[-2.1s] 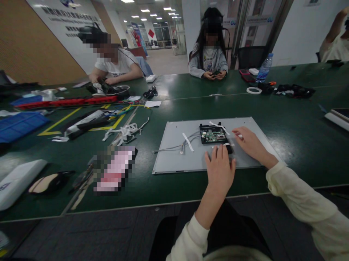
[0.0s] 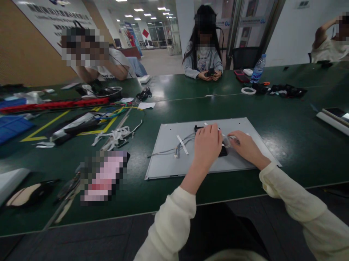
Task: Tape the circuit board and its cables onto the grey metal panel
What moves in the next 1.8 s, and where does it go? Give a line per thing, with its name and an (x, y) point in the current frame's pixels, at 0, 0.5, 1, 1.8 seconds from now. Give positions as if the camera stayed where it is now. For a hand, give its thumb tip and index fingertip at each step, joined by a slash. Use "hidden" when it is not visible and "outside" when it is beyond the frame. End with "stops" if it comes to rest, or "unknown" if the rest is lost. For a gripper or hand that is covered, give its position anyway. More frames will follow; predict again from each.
left hand: (221, 134)/(219, 128) (226, 159)/(221, 148) (227, 163)/(221, 150) (174, 124)/(178, 123)
right hand: (231, 140)/(227, 138) (232, 141)/(226, 139) (228, 162)/(220, 142) (226, 175)/(215, 153)

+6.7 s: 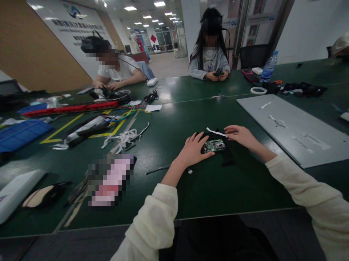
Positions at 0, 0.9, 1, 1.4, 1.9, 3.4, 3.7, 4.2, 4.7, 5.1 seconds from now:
white tape strip: (216, 133) (216, 131) (217, 126) (209, 127) (196, 143) hidden (201, 146) (192, 145) (194, 145) (199, 145)
white tape strip: (278, 122) (278, 122) (278, 122) (278, 122) (278, 122) (277, 121) (273, 108) (193, 148) (198, 148) (203, 146)
right hand: (226, 136)/(224, 130) (226, 131)/(225, 129) (226, 130)/(226, 127) (222, 131)/(219, 127) (208, 151)/(197, 145) (283, 123)/(286, 123) (276, 116)/(277, 115) (197, 151)/(192, 149) (202, 155)/(197, 141) (248, 112)/(239, 117)

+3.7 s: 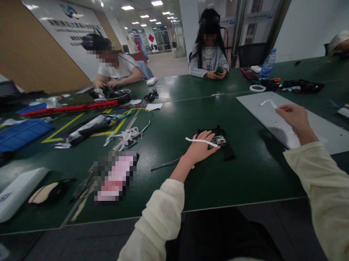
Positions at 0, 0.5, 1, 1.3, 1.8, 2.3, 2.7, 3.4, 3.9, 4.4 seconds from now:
white tape strip: (202, 141) (193, 141) (195, 141) (200, 140) (200, 141) (201, 141) (201, 141) (195, 140) (199, 140) (200, 140)
white tape strip: (272, 104) (195, 142) (201, 142) (204, 141) (204, 141) (204, 141) (204, 141) (199, 138) (205, 143) (205, 142)
white tape strip: (264, 102) (264, 102) (264, 102) (264, 102) (264, 102) (261, 101) (214, 116) (198, 139) (202, 141) (202, 139)
left hand: (219, 148)/(217, 134) (212, 150)/(215, 137) (214, 147)/(216, 135) (218, 147)/(216, 134) (218, 147)/(216, 134) (218, 147)/(216, 134) (219, 147)/(216, 134) (214, 149)/(216, 139) (216, 147)/(218, 136) (219, 148)/(215, 133)
right hand: (275, 112)/(275, 111) (199, 145)/(194, 144) (204, 148)/(198, 136) (248, 107)/(239, 112) (269, 92)/(269, 94) (271, 94)/(266, 96) (223, 115)/(219, 114) (201, 142)/(198, 138) (207, 135)/(207, 123) (265, 118)/(271, 113)

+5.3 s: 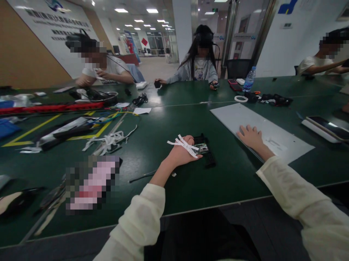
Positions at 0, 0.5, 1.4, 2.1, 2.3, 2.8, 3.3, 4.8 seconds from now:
grey metal panel: (257, 133) (232, 138) (201, 152) stops
circuit board in black frame with cables: (199, 146) (200, 135) (205, 133) (204, 139) (204, 140) (203, 140) (201, 141) (198, 141)
white tape strip: (183, 145) (177, 135) (187, 132) (190, 138) (189, 140) (189, 140) (178, 138) (183, 139)
white tape strip: (188, 146) (182, 138) (191, 135) (194, 141) (194, 142) (194, 143) (182, 138) (188, 140)
white tape strip: (185, 144) (178, 135) (188, 132) (191, 137) (190, 139) (191, 139) (179, 137) (185, 137)
left hand: (201, 157)/(195, 145) (199, 148)/(194, 136) (206, 144)/(202, 133) (206, 149)/(202, 140) (205, 149)/(201, 140) (205, 151)/(203, 135) (197, 150)/(193, 127) (195, 139)/(193, 124)
right hand: (238, 133)/(241, 127) (223, 142)/(223, 133) (230, 137)/(225, 139) (228, 141)/(226, 132) (227, 141)/(226, 132) (226, 141)/(226, 132) (206, 151)/(203, 132) (197, 145)/(200, 140)

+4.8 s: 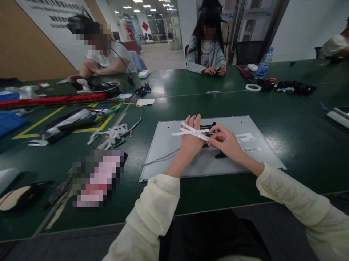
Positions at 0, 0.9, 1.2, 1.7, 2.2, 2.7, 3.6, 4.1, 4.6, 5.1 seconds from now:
white tape strip: (190, 133) (193, 134) (194, 134) (194, 134) (197, 136) (196, 135) (202, 138) (215, 165) (214, 163) (210, 170)
white tape strip: (196, 133) (197, 136) (199, 136) (199, 136) (200, 139) (200, 138) (205, 143) (221, 169) (221, 167) (217, 175)
white tape strip: (193, 130) (197, 131) (200, 132) (203, 127) (229, 118) (226, 120) (227, 142) (226, 148) (230, 152) (226, 144)
left hand: (204, 132)/(201, 116) (206, 133)/(206, 115) (208, 134)/(206, 117) (209, 135)/(205, 118) (212, 138)/(212, 129) (212, 137)/(211, 128) (217, 135)/(219, 126) (231, 164)/(227, 149) (232, 164)/(226, 149) (226, 165)/(223, 148)
right hand: (207, 140)/(210, 134) (211, 136)/(207, 140) (209, 140)/(204, 140) (214, 135)/(212, 135) (235, 124)/(234, 125) (234, 126)/(232, 126) (230, 140)/(231, 143) (231, 142)/(231, 145) (231, 143)/(232, 139) (234, 142)/(229, 135)

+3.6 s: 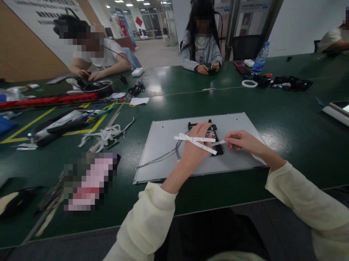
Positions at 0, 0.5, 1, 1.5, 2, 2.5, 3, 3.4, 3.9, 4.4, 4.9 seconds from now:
white tape strip: (195, 138) (209, 165) (208, 163) (204, 171) (201, 171) (196, 155) (192, 150) (208, 127) (209, 126) (210, 129) (210, 129)
white tape strip: (198, 144) (215, 169) (215, 167) (211, 176) (208, 175) (203, 162) (201, 155) (195, 149) (193, 127) (197, 133) (198, 132)
white tape strip: (219, 143) (218, 148) (222, 152) (219, 144) (215, 139) (209, 151) stops
left hand: (210, 135)/(212, 126) (225, 164)/(221, 148) (226, 164)/(220, 149) (220, 165)/(217, 148) (216, 166)/(214, 148) (214, 158)/(214, 147) (211, 154)/(212, 139) (209, 150)/(210, 134) (198, 125)/(202, 118) (204, 130)/(206, 126) (203, 131)/(206, 127)
right hand: (225, 140)/(225, 143) (225, 141)/(226, 144) (226, 142)/(227, 138) (228, 141)/(224, 134) (223, 141)/(217, 133) (228, 136)/(223, 135) (210, 153)/(209, 156) (221, 134)/(222, 139) (215, 127)/(214, 131) (216, 131)/(216, 135) (216, 134)/(216, 130)

